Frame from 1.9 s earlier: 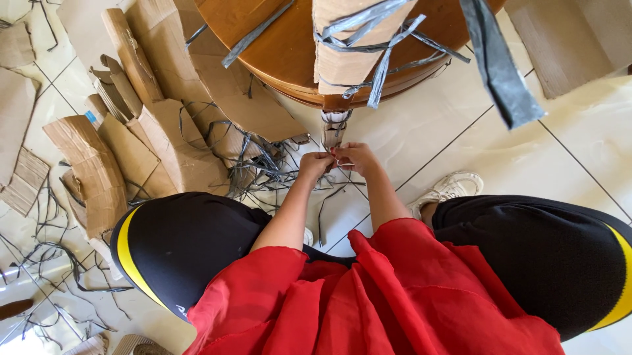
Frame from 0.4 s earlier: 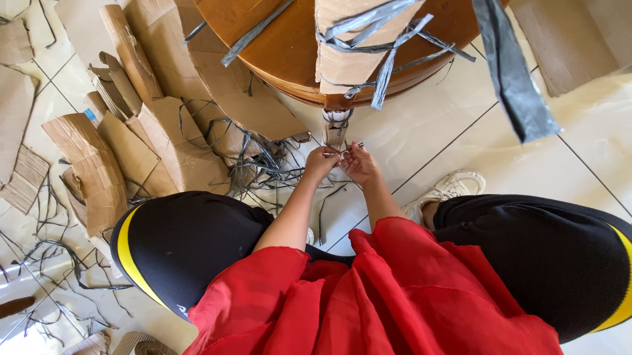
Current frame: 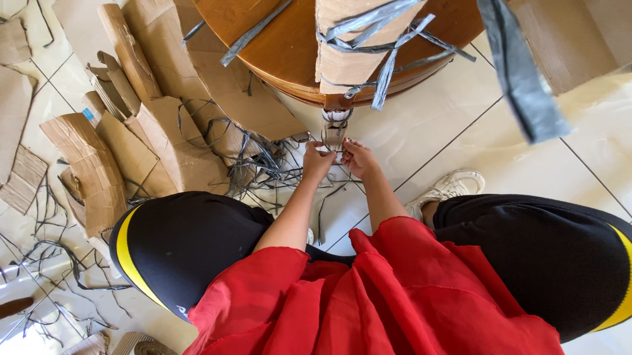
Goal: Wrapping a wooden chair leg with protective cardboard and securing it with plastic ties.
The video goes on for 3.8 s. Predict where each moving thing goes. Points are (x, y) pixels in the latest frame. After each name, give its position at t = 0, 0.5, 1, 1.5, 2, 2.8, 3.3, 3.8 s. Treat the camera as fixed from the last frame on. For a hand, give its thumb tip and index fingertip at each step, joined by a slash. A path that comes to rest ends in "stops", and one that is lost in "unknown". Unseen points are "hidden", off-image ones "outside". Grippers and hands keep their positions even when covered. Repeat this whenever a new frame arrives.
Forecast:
left hand: (333, 155)/(321, 146) (333, 153)/(321, 145) (334, 155)/(324, 147) (335, 157)/(326, 149) (334, 157)/(326, 150) (334, 158)/(327, 150) (336, 158)/(330, 151) (337, 159)/(332, 153)
right hand: (345, 139)/(347, 142) (346, 134)/(347, 139) (348, 140)/(346, 147) (345, 140)/(344, 152) (343, 142)/(344, 156) (343, 151)/(342, 161) (342, 156)/(342, 165) (342, 161)/(342, 168)

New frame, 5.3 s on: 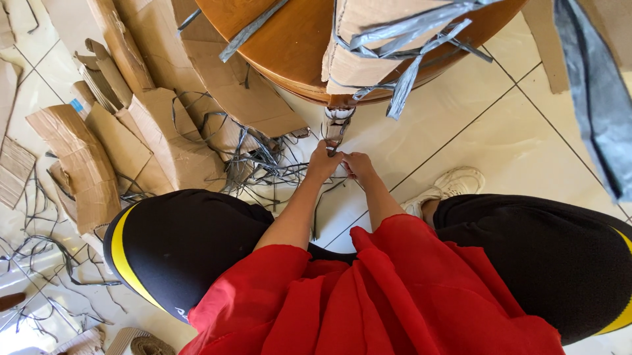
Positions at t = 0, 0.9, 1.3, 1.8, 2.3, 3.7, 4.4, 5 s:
thin grey plastic tie: (336, 152) (335, 152) (332, 148) (334, 148) (334, 147) (340, 143) (329, 139) (334, 135)
left hand: (339, 155)/(335, 147) (337, 153)/(335, 146) (337, 153)/(335, 145) (329, 145)/(333, 148) (328, 146)/(333, 148) (341, 146)/(341, 143) (334, 139)/(336, 136) (335, 141)/(336, 138)
right hand: (340, 153)/(343, 162) (341, 155)/(341, 162) (348, 146)/(347, 150) (338, 144)/(342, 141) (345, 129)/(346, 132) (357, 130)/(358, 135) (335, 135)/(339, 134) (341, 134)/(342, 127)

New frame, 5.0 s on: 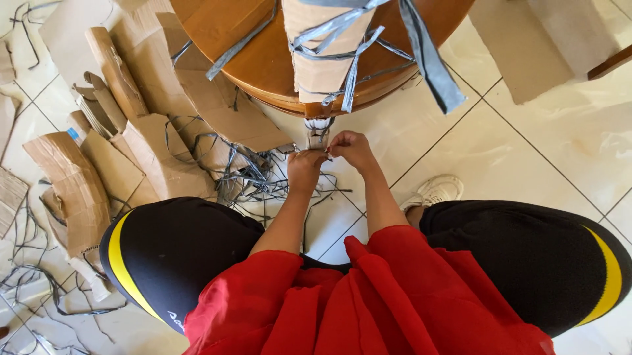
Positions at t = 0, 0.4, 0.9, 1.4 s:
left hand: (326, 159)/(327, 156) (324, 156)/(324, 154) (319, 155)/(316, 153) (318, 154)/(308, 153)
right hand: (332, 152)/(332, 146) (329, 161)/(326, 151) (327, 157)/(323, 153) (325, 155)/(320, 153)

